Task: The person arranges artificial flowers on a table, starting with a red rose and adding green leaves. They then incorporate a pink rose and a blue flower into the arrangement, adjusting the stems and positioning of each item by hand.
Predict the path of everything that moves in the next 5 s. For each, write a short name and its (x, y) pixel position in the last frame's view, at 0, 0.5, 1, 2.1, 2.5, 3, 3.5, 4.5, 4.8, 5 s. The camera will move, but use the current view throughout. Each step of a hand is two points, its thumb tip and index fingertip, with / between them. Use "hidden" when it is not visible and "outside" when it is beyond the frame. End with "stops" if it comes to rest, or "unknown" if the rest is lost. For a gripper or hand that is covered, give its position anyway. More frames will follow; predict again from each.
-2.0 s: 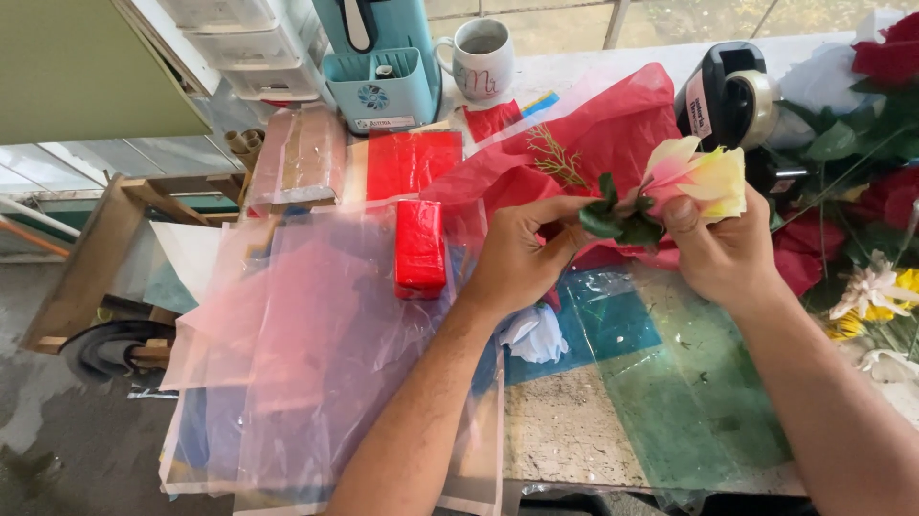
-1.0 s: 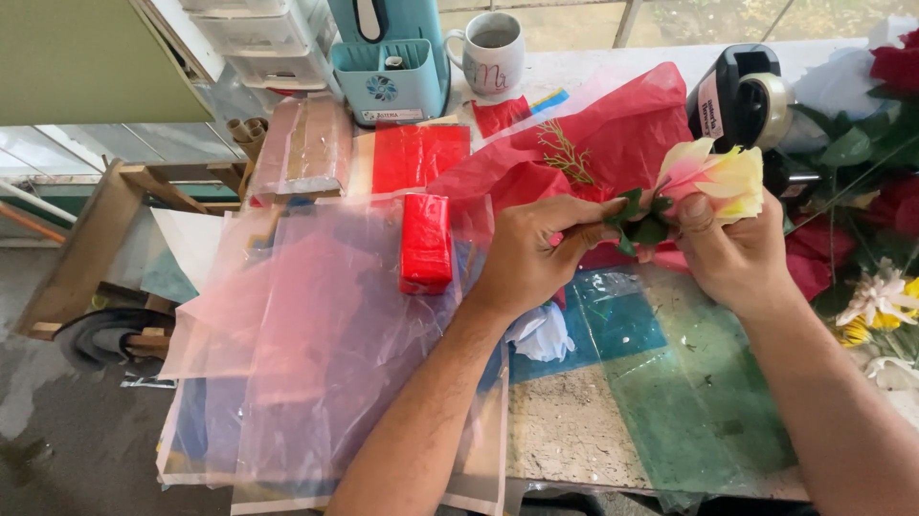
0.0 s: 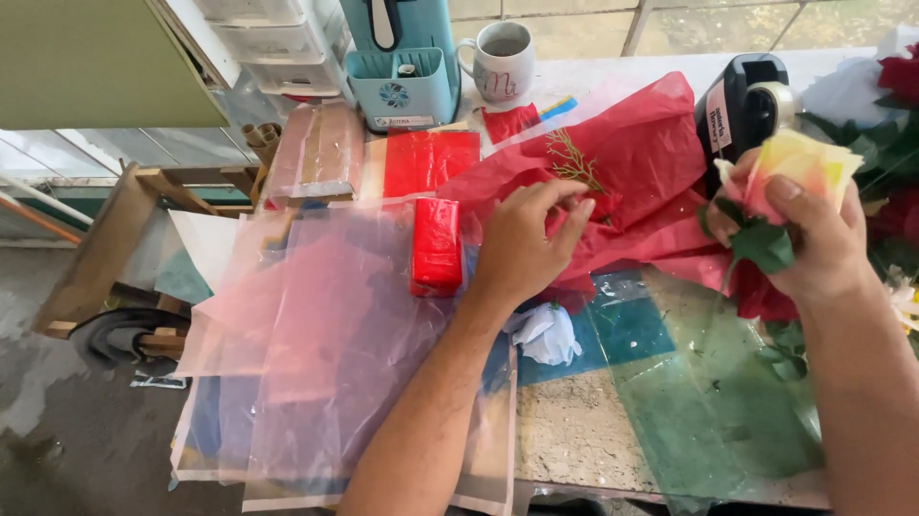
pink and yellow rose: (797, 175) (643, 271) hidden (737, 220) (646, 303) stops
light blue rose: (546, 334) (546, 334) (600, 298) (865, 222) (521, 442) (645, 440) (803, 437) outside (779, 473) (740, 395)
green stem with leaves: hidden hidden hidden hidden hidden hidden hidden outside (650, 440) (631, 411)
left hand: (587, 204)/(589, 189) (584, 238)/(557, 237) (564, 247)/(550, 213) (549, 222)/(544, 209) (543, 200)/(541, 198) (557, 187)/(551, 201) (575, 370)/(568, 337) outside/(746, 461) (636, 471)/(643, 469) (620, 441)/(635, 433)
right hand: (759, 193)/(737, 175) (613, 305)/(611, 232) (593, 322)/(585, 284) (788, 260)/(770, 227) (515, 443)/(501, 415) (498, 457)/(488, 420) (723, 424)/(718, 390) (765, 505)/(737, 502) (777, 423)/(746, 416) (796, 378)/(736, 362)

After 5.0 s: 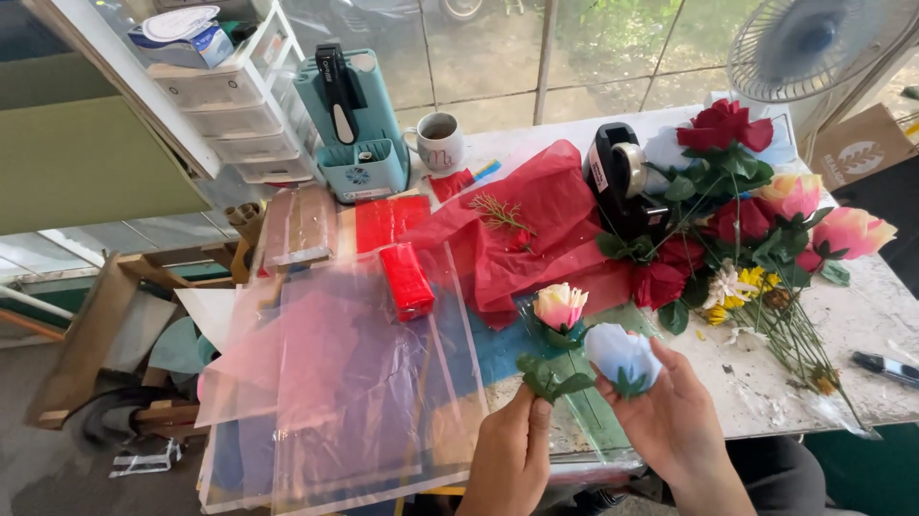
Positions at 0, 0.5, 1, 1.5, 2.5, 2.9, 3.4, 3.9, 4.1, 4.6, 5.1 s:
light blue rose: (622, 357) (608, 353) (613, 361) (636, 371) (636, 374) (621, 389) (605, 384) (633, 296) (649, 359) (631, 365) (631, 365)
green stem with leaves: (551, 380) (561, 398) (584, 415) (583, 411) (583, 414) (584, 430) (572, 412) (601, 318) (607, 353) (593, 352) (593, 352)
red rose: (658, 284) (658, 284) (658, 284) (658, 284) (658, 284) (658, 284) (658, 284) (658, 284) (658, 284) (678, 298) (664, 307)
green three-leaf sprig: (626, 245) (626, 245) (626, 245) (626, 245) (626, 245) (626, 245) (626, 245) (626, 245) (626, 245) (627, 269) (712, 300)
left hand: (544, 400)/(559, 397) (558, 414)/(551, 437) (537, 450)/(572, 407) (536, 453)/(568, 402) (542, 450)/(545, 454) (552, 449)/(565, 441) (576, 427)/(562, 438) (587, 327)/(588, 329) (585, 363)/(594, 354) (583, 368)/(587, 339) (579, 365)/(593, 330)
right hand: (659, 340)/(626, 338) (632, 362)/(632, 348) (647, 370)/(626, 352) (647, 402)/(651, 362) (642, 403)/(649, 361) (633, 417)/(631, 387) (615, 410)/(615, 376) (691, 335)/(691, 313) (663, 326)/(686, 302) (726, 313)/(729, 310) (738, 299)/(732, 321)

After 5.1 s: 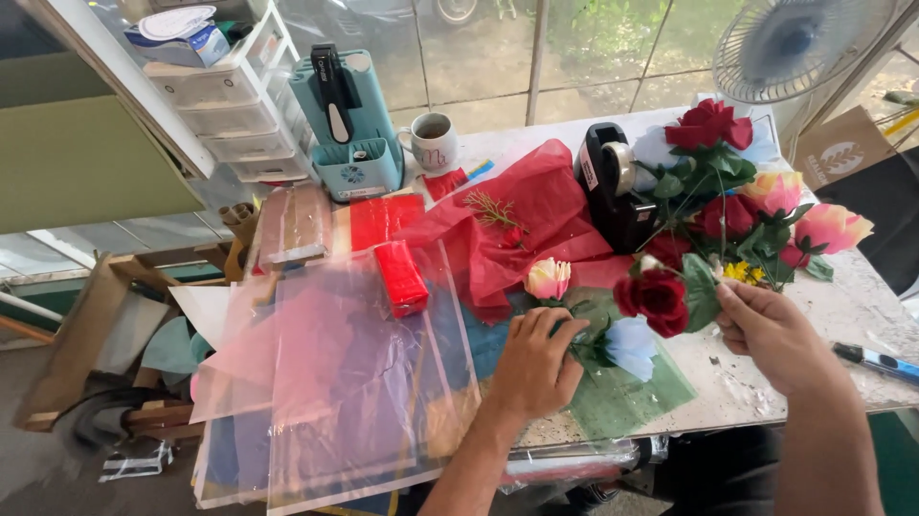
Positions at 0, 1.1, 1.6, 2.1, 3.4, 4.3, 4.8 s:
pink and yellow rose: (547, 280) (547, 280) (547, 280) (547, 280) (547, 280) (577, 292) (648, 301)
light blue rose: (630, 347) (630, 347) (630, 347) hidden (646, 335) (713, 331) (713, 331)
red rose: (653, 300) (616, 316) (617, 317) (643, 320) (615, 310) (654, 322) (654, 322)
green three-leaf sprig: (699, 291) (660, 304) (649, 319) (607, 323) (630, 275) (820, 253) (731, 257)
small white daisy: (649, 264) (499, 281) (513, 286) (523, 297) hidden hidden hidden
green cellophane sleeve: (625, 384) (625, 384) (625, 384) (625, 384) (625, 384) (614, 364) (608, 341)
left hand: (572, 355)/(585, 322) (525, 273)/(548, 261) (535, 280)/(568, 279) (548, 300)/(589, 296) (575, 369)/(529, 321) (594, 365)/(580, 364) (628, 389)/(621, 374)
right hand: (724, 290)/(719, 312) (649, 322)/(638, 310) (657, 343)/(647, 302) (638, 366)/(618, 323) (621, 342)/(628, 296) (786, 281)/(804, 274) (689, 318)/(712, 275)

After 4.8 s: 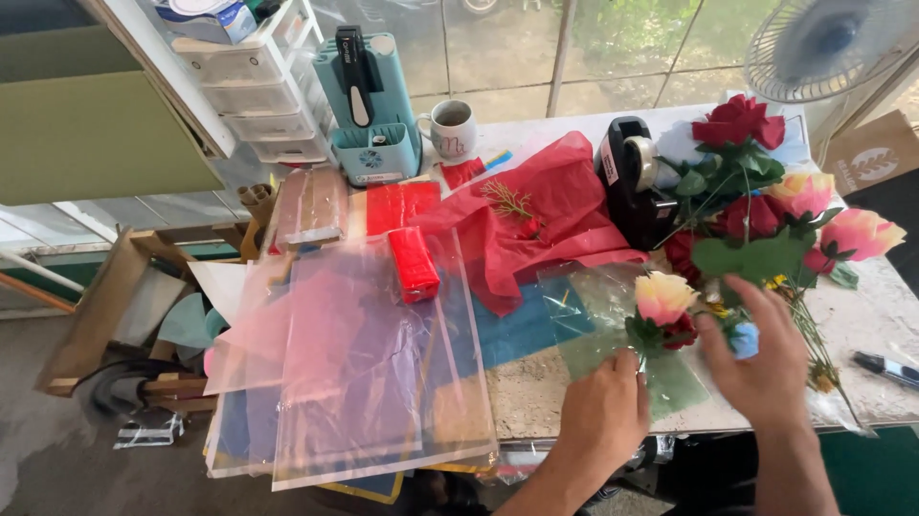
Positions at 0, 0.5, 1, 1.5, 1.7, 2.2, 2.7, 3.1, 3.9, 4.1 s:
pink and yellow rose: (663, 298) (688, 310) (752, 287) (671, 258) stops
green three-leaf sprig: (751, 258) (717, 259) (813, 242) (849, 234) (885, 262) (679, 295) (588, 207) (560, 188) stops
left hand: (636, 387)/(630, 372) (610, 356)/(586, 339) (603, 361)/(579, 332) (597, 367)/(572, 346) (581, 323)/(571, 333) (521, 234)/(537, 215) (517, 212)/(522, 202) (530, 208)/(533, 199) (551, 216)/(559, 209) (549, 216)/(558, 207)
right hand: (703, 319)/(729, 276) (666, 330)/(718, 271) (729, 309)/(806, 257) (796, 277)/(849, 240) (817, 286)/(863, 254) (718, 332)/(708, 311) (611, 199)/(602, 195) (564, 205)/(562, 195) (568, 203)/(568, 196) (571, 203)/(571, 195)

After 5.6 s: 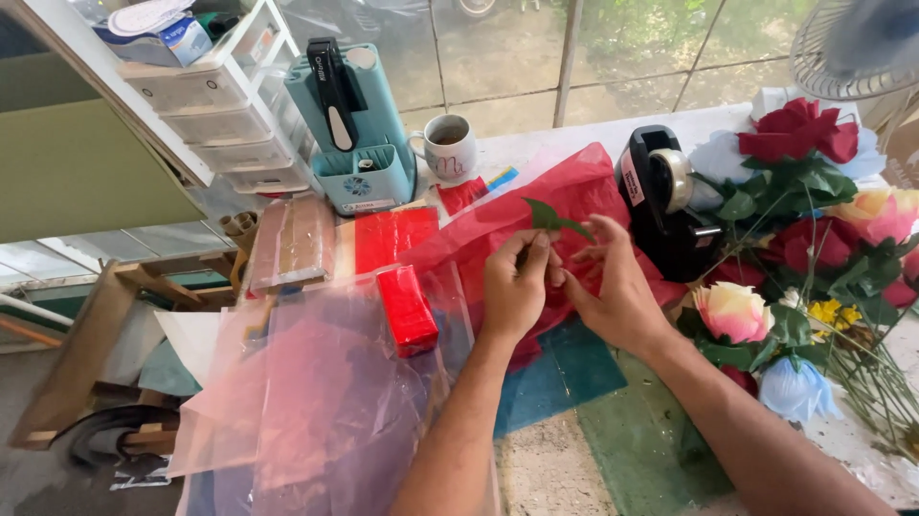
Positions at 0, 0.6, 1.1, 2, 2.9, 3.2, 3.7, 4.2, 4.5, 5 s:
green three-leaf sprig: (553, 219) (507, 203) (512, 212) (635, 210) (608, 221) (605, 224) (607, 225) (598, 234) (588, 237) (568, 243)
thin fern sprig: hidden (521, 265) (524, 269) (546, 280) (570, 265) (568, 266) (572, 273) (571, 271) hidden hidden
small red flower: hidden hidden (578, 241) hidden hidden hidden hidden hidden hidden (637, 228)
left hand: (543, 237)/(559, 242) (516, 228)/(525, 224) (523, 229)/(532, 232) (551, 243)/(559, 243) (562, 253)/(556, 229) (563, 256)/(560, 237) (563, 256)/(563, 241) (562, 256)/(563, 244) (560, 256)/(565, 244) (548, 248)/(557, 240)
right hand: (565, 276)/(586, 223) (556, 287)/(553, 265) (569, 256)/(577, 235) (629, 216)/(623, 243) (591, 235)/(595, 239) (586, 237)/(591, 242) (589, 235)/(593, 241) (577, 243)/(589, 249) (572, 248)/(580, 248) (645, 226)/(612, 230)

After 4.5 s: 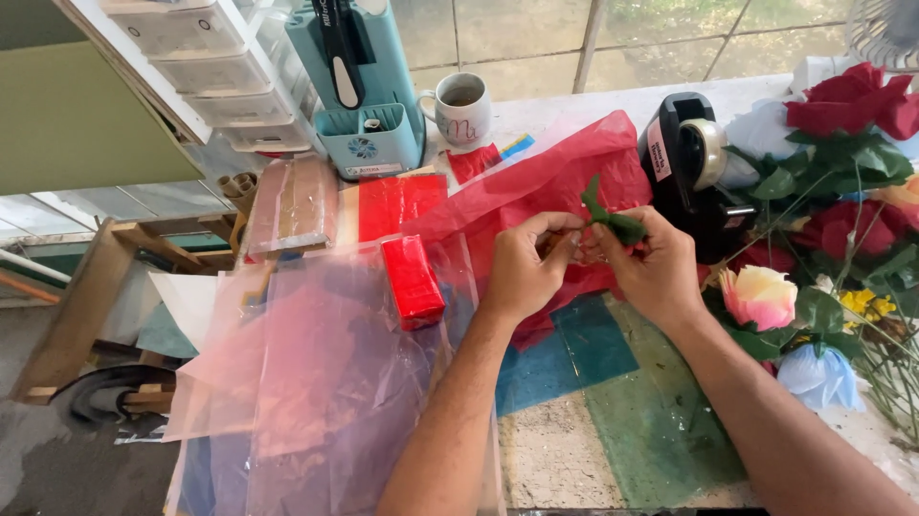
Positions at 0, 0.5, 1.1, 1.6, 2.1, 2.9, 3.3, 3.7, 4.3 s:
green three-leaf sprig: (609, 214) (587, 219) (592, 214) (583, 205) (561, 206) (558, 207) (557, 208) (560, 205) (566, 225)
thin fern sprig: hidden hidden hidden (586, 264) (588, 244) (588, 248) (586, 244) (608, 228) (766, 212)
small red flower: hidden (666, 205) (636, 212) (627, 198) (608, 203) (604, 207) (601, 209) (600, 207) (878, 151)
left hand: (578, 233)/(584, 220) (565, 224)/(576, 215) (578, 221)/(582, 219) (584, 228)/(583, 208) (586, 233)/(599, 231) (584, 233)/(595, 232) (581, 241)/(590, 240) (582, 231)/(594, 227) (580, 255)/(575, 212)
right hand: (591, 225)/(599, 225) (673, 203)/(635, 206) (643, 207)/(621, 216) (628, 217)/(639, 204) (609, 223)/(618, 212) (607, 227)/(616, 219) (605, 228)/(612, 221) (597, 232)/(613, 195) (863, 153)/(859, 144)

